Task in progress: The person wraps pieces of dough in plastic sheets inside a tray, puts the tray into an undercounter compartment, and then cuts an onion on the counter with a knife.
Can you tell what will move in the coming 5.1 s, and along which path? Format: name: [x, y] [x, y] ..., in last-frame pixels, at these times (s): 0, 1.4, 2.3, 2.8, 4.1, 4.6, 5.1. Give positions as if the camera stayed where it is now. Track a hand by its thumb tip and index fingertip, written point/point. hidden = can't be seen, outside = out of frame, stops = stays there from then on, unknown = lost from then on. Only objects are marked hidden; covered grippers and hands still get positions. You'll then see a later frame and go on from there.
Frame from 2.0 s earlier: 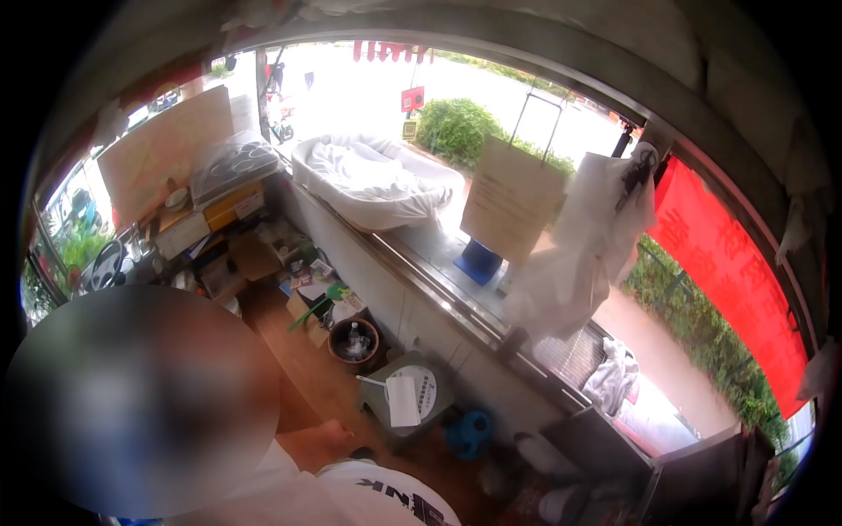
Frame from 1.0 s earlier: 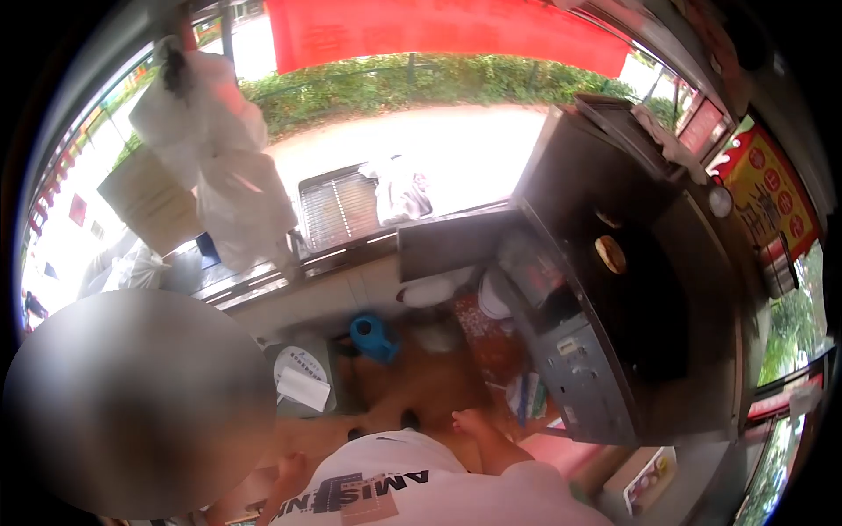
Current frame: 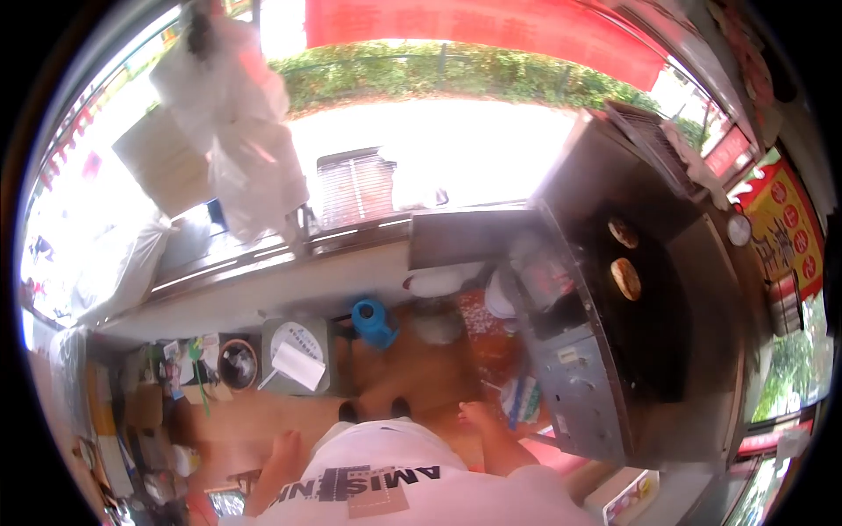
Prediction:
left hand: [298, 437]/[298, 441] [292, 420]/[294, 423] [293, 438]/[296, 439] [273, 457]/[273, 454] [323, 500]/[330, 498] outside/[323, 525] outside
right hand: [459, 404]/[459, 408] [449, 423]/[448, 429] [450, 409]/[450, 416] [415, 393]/[419, 399] [361, 403]/[367, 404] [304, 430]/[312, 431] [281, 462]/[291, 458]

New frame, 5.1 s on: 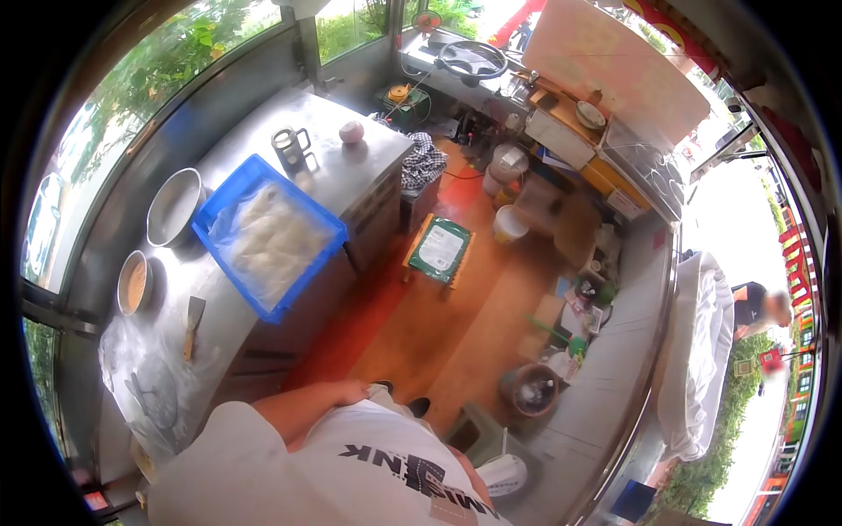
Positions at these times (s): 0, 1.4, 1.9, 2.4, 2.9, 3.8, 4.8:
left hand: [370, 395]/[368, 391] [389, 165]/[438, 195] [450, 160]/[458, 180] [413, 248]/[401, 250] [405, 216]/[394, 212] [289, 155]/[274, 147] [298, 114]/[283, 99]
right hand: [443, 448]/[437, 449] [457, 246]/[459, 237] [453, 206]/[446, 188] [480, 212]/[468, 213] [472, 205]/[465, 211] [384, 183]/[383, 192] [393, 189]/[393, 199]

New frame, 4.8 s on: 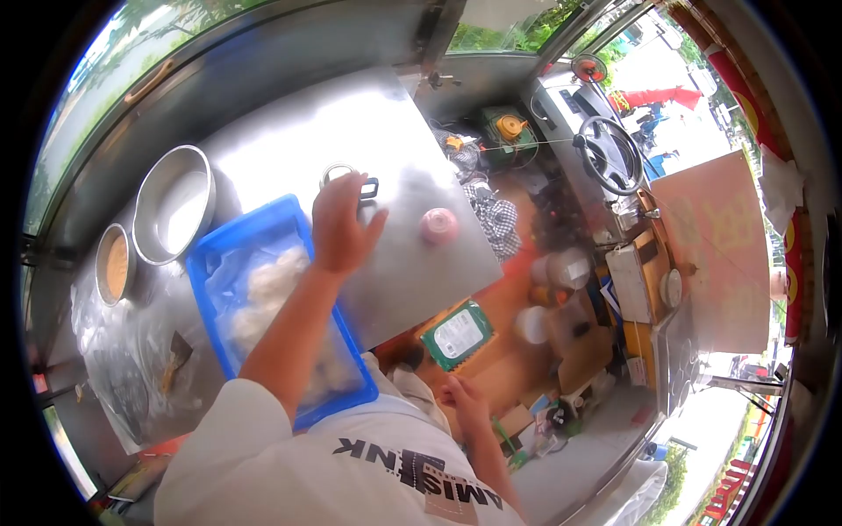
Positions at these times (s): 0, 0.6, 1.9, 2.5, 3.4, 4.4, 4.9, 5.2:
left hand: [378, 211]/[364, 173] [393, 328]/[388, 303] [394, 344]/[388, 320] [366, 351]/[357, 328] [218, 377]/[206, 361] unknown
right hand: [452, 378]/[445, 376] [460, 328]/[454, 331] [460, 321]/[453, 324] [452, 340]/[448, 346] [240, 291]/[243, 273] unknown

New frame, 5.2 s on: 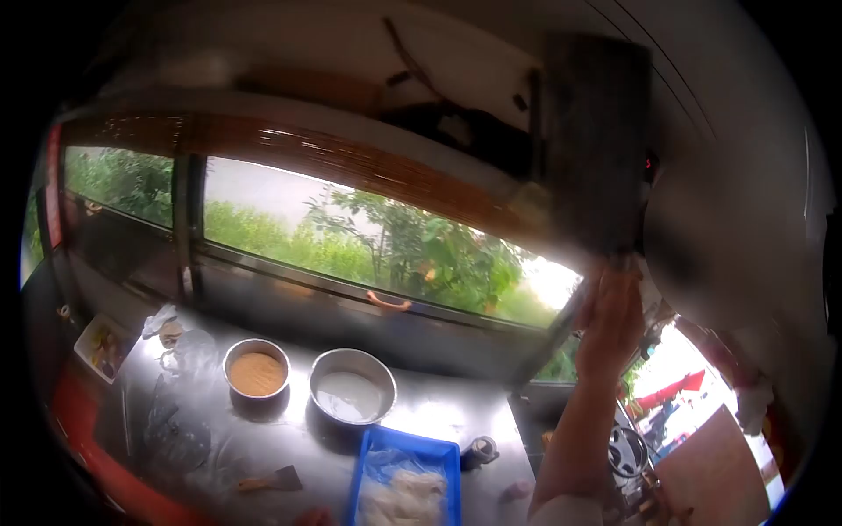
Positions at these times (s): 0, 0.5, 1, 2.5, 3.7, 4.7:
red onion: [518, 490] [518, 490] [518, 490] [515, 494] [513, 493] [501, 498]
cleaver with wooden handle: [596, 158] [600, 440] [577, 512] [550, 501] stops
left hand: [331, 519]/[329, 514] [456, 508]/[454, 490] [526, 499]/[516, 482] [529, 494]/[521, 480] [524, 493]/[521, 482] [510, 500]/[510, 484]
right hand: [621, 286]/[598, 282] [588, 492]/[589, 489] outside [558, 525]/[557, 522] [546, 522]/[547, 516] [554, 522]/[552, 518]

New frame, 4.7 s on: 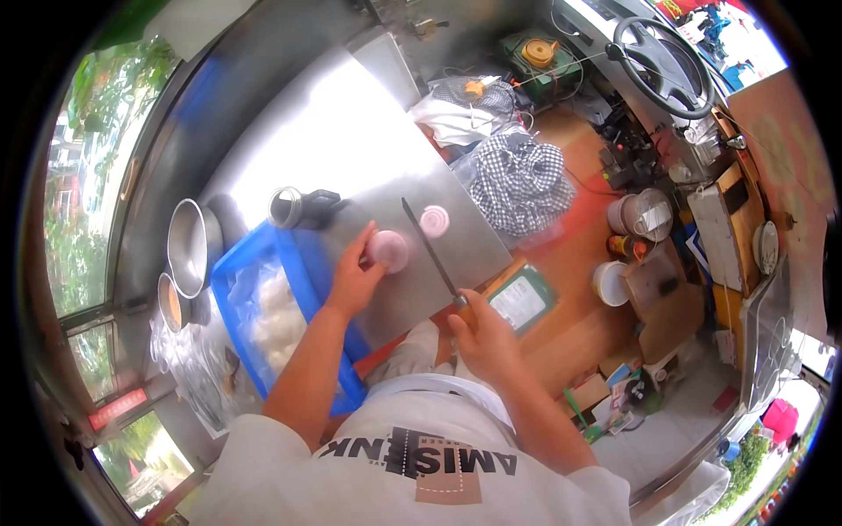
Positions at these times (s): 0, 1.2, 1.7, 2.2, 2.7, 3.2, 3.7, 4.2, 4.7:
red onion: [387, 251] [395, 276] stops
cleaver with wooden handle: [433, 254] [429, 291] [432, 298] [431, 299] [430, 298] [429, 299] [429, 299] [418, 279] [418, 267]
left hand: [384, 264]/[376, 228] [398, 286]/[398, 267] [405, 288]/[407, 266] [403, 288]/[405, 265] [402, 286]/[405, 264] [403, 288]/[406, 265] [404, 288]/[405, 264] [404, 283]/[402, 262] [398, 287]/[394, 266]
right hand: [454, 320]/[464, 294] [460, 352]/[468, 322] [467, 363]/[474, 332] [466, 366]/[472, 335] [463, 365]/[470, 334] [462, 366]/[470, 335] [462, 365]/[469, 336] [448, 336]/[455, 309] [446, 324]/[453, 297]

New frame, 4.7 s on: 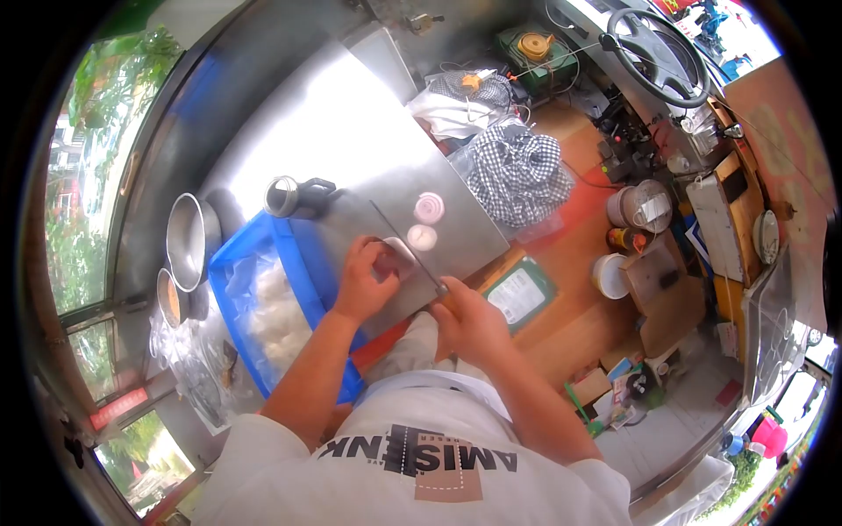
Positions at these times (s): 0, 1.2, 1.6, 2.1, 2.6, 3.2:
red onion: [391, 258] [408, 262] [377, 247] [377, 241] [378, 243] [363, 249]
cleaver with wooden handle: [412, 251] [492, 243] [490, 240] [489, 239] [486, 240] [408, 265]
left hand: [392, 272]/[388, 252] [421, 275]/[403, 245] [390, 252]/[367, 233] [389, 247]/[367, 221] [387, 249]/[367, 226] [356, 248]/[350, 236]
right hand: [440, 309]/[447, 282] [499, 310]/[513, 286] [500, 306]/[512, 283] [500, 304]/[511, 281] [496, 308]/[508, 285] [433, 326]/[436, 309]

